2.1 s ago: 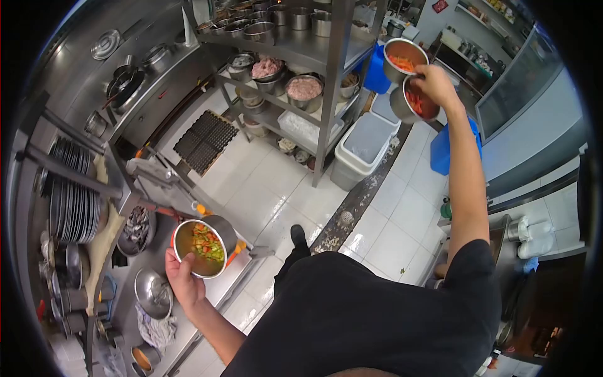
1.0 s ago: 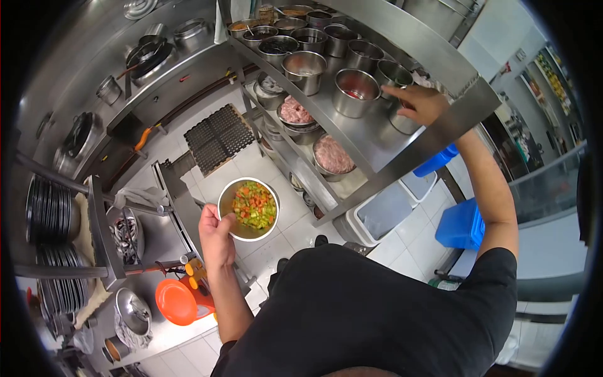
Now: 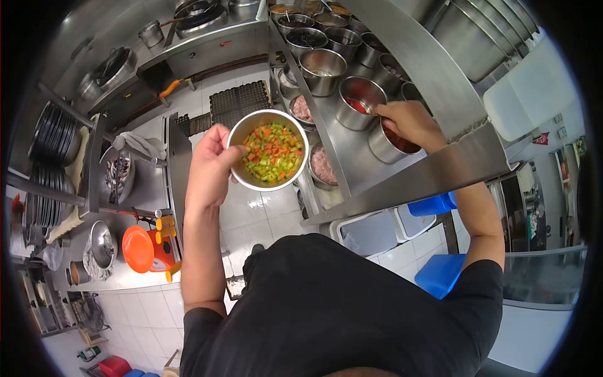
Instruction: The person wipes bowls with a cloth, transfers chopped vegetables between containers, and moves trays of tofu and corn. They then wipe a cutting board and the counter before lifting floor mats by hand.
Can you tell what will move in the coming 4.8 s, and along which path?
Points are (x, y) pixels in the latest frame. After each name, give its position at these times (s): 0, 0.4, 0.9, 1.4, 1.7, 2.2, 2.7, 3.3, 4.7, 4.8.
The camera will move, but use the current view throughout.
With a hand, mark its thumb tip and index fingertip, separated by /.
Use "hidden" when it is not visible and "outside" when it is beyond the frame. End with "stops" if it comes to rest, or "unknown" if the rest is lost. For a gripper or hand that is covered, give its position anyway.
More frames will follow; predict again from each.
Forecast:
steel pot of diced green and red vegetables: (268, 150) (327, 120) (343, 104) (341, 100) (341, 100) (341, 100) (341, 100) (341, 100) hidden hidden
steel pot of chopped red peppers: (359, 102) (365, 75) (364, 70) (364, 70) (364, 70) hidden hidden hidden hidden hidden
steel pot of orange-red vegetable strips: (393, 140) (387, 115) (381, 100) hidden hidden hidden hidden hidden hidden hidden
left hand: (242, 148)/(231, 145) (305, 113)/(296, 108) (327, 94)/(319, 92) (311, 114)/(307, 123) (284, 229)/(280, 231) (261, 264)/(257, 263) (269, 279)/(271, 273) (297, 288)/(292, 282) (488, 231)/(484, 228) (489, 217)/(485, 214)
right hand: (390, 120)/(382, 110) (381, 94)/(378, 89) (375, 79)/(373, 73) (432, 141)/(436, 130) (373, 269)/(372, 271) (316, 320)/(316, 322) (341, 333)/(336, 336) (374, 319)/(371, 319) (445, 285)/(443, 286) (469, 267)/(466, 268)

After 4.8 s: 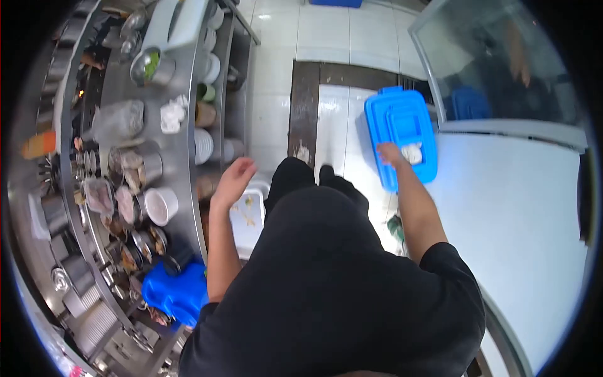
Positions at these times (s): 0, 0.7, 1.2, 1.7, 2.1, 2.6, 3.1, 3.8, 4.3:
left hand: (254, 167)/(252, 161) outside outside unknown
right hand: (375, 146)/(375, 149) (372, 9)/(370, 13) unknown

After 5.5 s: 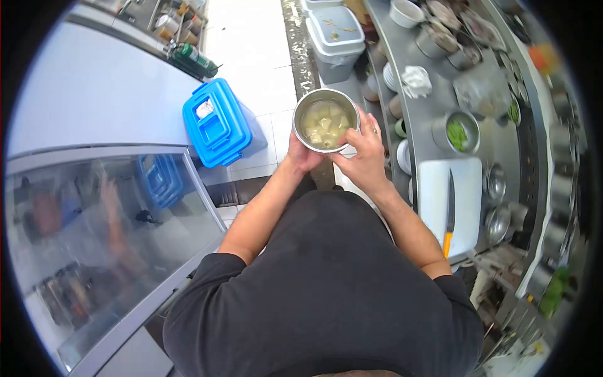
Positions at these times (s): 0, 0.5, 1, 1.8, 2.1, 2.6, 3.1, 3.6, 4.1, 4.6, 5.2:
steel pot of potato chunks: (326, 121) (256, 29) outside outside outside outside outside outside outside outside outside
left hand: (299, 114)/(330, 108) (247, 43)/(269, 37) outside outside outside outside outside outside stops
right hand: (332, 150)/(344, 143) (259, 44)/(265, 33) outside outside outside outside outside outside outside outside outside

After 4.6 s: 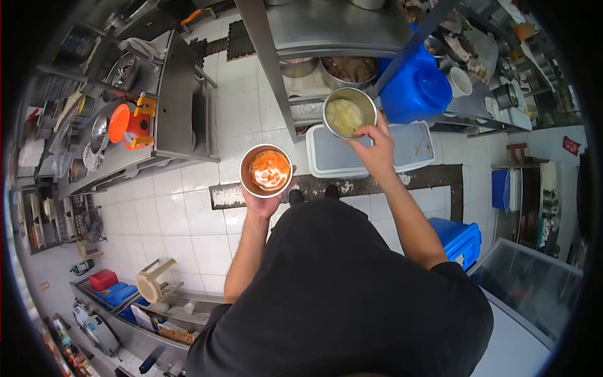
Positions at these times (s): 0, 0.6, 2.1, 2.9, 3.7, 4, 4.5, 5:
steel pot of potato chunks: (350, 114) (353, 106) (381, 13) (381, 13) (381, 13) (381, 13) (381, 13) hidden
steel pot of carrot slices: (266, 171) (265, 179) (275, 160) (321, 5) (310, 1) (276, 9) hidden hidden
left hand: (246, 168)/(274, 155) (247, 176)/(274, 162) (248, 156)/(278, 142) (250, 168)/(278, 160) (254, 191)/(265, 191) (245, 208)/(257, 206) (175, 210)/(182, 205) (150, 201)/(153, 203)
right hand: (348, 141)/(359, 136) (359, 138)/(367, 129) (304, 186)/(296, 166) (322, 19)/(337, 15) (324, 8)/outside (259, 71)/(260, 48) (170, 181)/(160, 176) (111, 174)/(115, 168)

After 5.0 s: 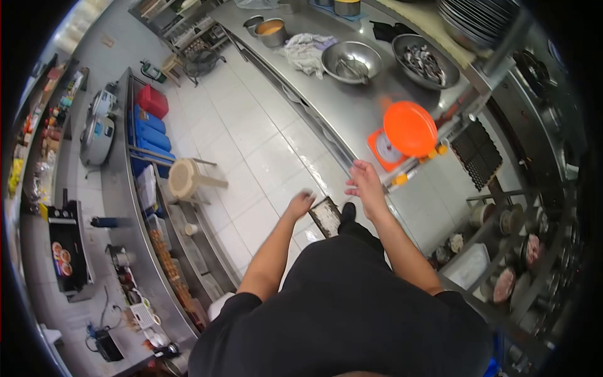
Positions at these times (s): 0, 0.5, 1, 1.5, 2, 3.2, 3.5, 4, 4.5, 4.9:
steel mixing bowl with tongs: (351, 62) (352, 62) (314, 13) (243, 3) (242, 13) stops
white cloth: (305, 54) (305, 54) (305, 54) (305, 54) (312, 45) (302, 30) (320, 32) (335, 81) (351, 85) (351, 85)
purple and green cloths: (325, 42) (325, 42) (325, 42) (325, 42) (325, 39) (307, 13) (309, 17) (307, 20) (301, 23) (301, 23)
left hand: (315, 196)/(310, 193) (240, 236)/(241, 242) (234, 33)/(240, 35) (228, 11)/(232, 14) (232, 19)/(236, 22) (291, 18)/(302, 10) (295, 22)/(306, 16) (305, 17)/(307, 13) (323, 100)/(340, 81) (298, 162)/(318, 154)
right hand: (353, 166)/(356, 158) (346, 75)/(347, 78) (318, 25)/(316, 29) (253, 3)/(258, 7) (295, 47)/(307, 35) (291, 28)/(300, 25) (315, 20)/(321, 24) (354, 77)/(361, 91) (321, 97)/(333, 102) (290, 202)/(291, 206)

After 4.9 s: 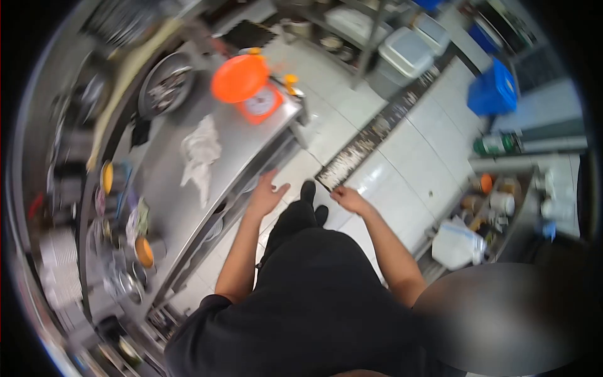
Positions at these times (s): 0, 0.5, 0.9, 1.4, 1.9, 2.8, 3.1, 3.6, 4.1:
right hand: (331, 196)/(334, 195) (418, 196)/(421, 199) (429, 203)/(427, 210) (495, 95)/(492, 99) (487, 106)/(485, 110) (495, 40)/(495, 44) (502, 43)/(502, 46) (510, 18)/(509, 19) (512, 10)/(513, 12)

